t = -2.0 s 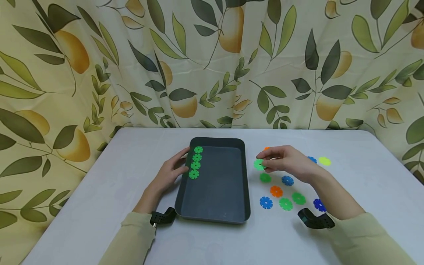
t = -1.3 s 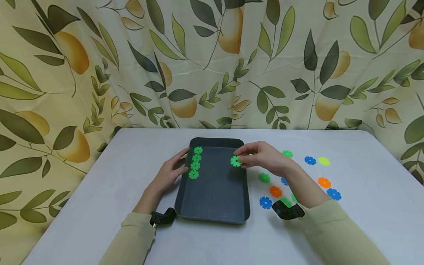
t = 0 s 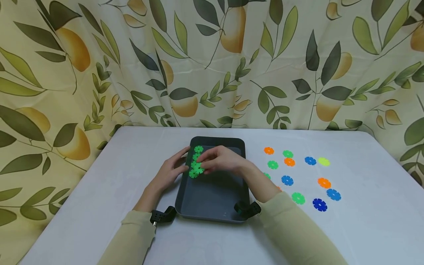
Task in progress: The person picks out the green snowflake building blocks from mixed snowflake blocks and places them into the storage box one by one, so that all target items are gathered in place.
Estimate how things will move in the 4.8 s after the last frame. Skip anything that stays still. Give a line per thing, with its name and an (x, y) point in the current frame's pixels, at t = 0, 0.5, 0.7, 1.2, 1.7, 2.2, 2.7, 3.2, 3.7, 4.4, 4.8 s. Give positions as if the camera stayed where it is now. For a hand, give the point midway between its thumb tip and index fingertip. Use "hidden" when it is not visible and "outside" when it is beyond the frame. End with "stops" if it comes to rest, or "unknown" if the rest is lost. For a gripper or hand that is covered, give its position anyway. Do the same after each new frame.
green snowflake block: (198, 168) (193, 171) (193, 174) (193, 179) (192, 183) stops
right hand: (207, 164) (201, 167) (201, 169) (201, 174) (200, 178) (201, 178) (202, 175) (202, 173) (204, 170) (216, 157) (234, 154)

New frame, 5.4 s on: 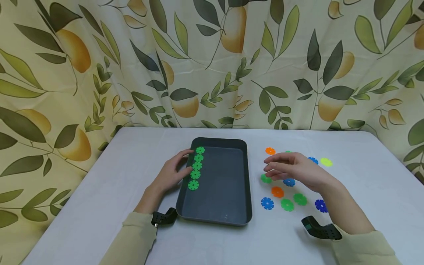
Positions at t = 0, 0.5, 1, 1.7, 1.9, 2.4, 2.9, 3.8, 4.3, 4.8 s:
right hand: (274, 164) (298, 165) (310, 166) (310, 177) (308, 180) (306, 187) (305, 191) (302, 197) (301, 198) (303, 195)

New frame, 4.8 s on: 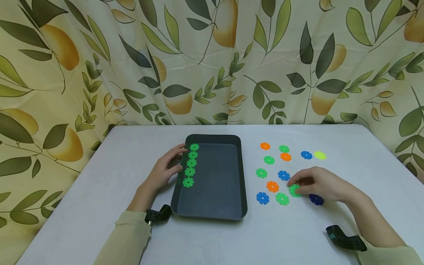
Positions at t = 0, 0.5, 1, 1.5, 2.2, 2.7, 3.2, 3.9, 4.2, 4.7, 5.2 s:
green snowflake block: (295, 191) (296, 187) (296, 187) (295, 186) (295, 185) (291, 184) (288, 181) (271, 167) (258, 159) (239, 158) (223, 154)
right hand: (298, 189) (299, 185) (299, 184) (300, 184) (300, 182) (297, 180) (294, 177) (278, 162) (267, 155) (247, 154) (233, 150)

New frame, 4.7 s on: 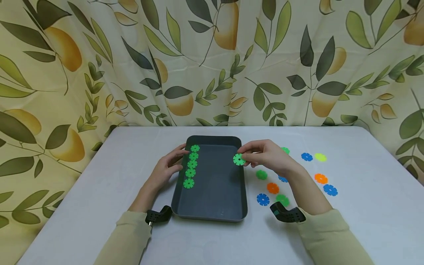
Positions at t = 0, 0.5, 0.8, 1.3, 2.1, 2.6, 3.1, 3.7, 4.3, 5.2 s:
green snowflake block: (239, 159) (223, 155) (215, 148) (207, 145) (204, 144) stops
right hand: (248, 155) (233, 152) (225, 145) (216, 141) stops

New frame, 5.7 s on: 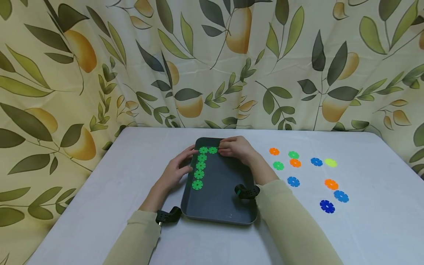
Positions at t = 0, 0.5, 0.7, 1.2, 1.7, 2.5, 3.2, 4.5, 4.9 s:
right hand: (227, 144) (234, 140) (238, 140) (255, 148) (270, 157) (279, 162) (278, 170) (275, 179) (275, 181)

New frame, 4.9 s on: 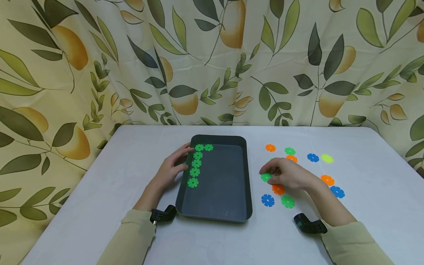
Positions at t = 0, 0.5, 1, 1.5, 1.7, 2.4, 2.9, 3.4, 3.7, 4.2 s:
green snowflake block: (266, 177) (267, 177) (268, 176) (268, 176) (267, 175) (265, 165) (254, 153) (238, 145) (229, 143) (217, 144)
right hand: (271, 178) (272, 178) (272, 178) (273, 174) (273, 172) (271, 161) (261, 148) (247, 141) (238, 140) (226, 141)

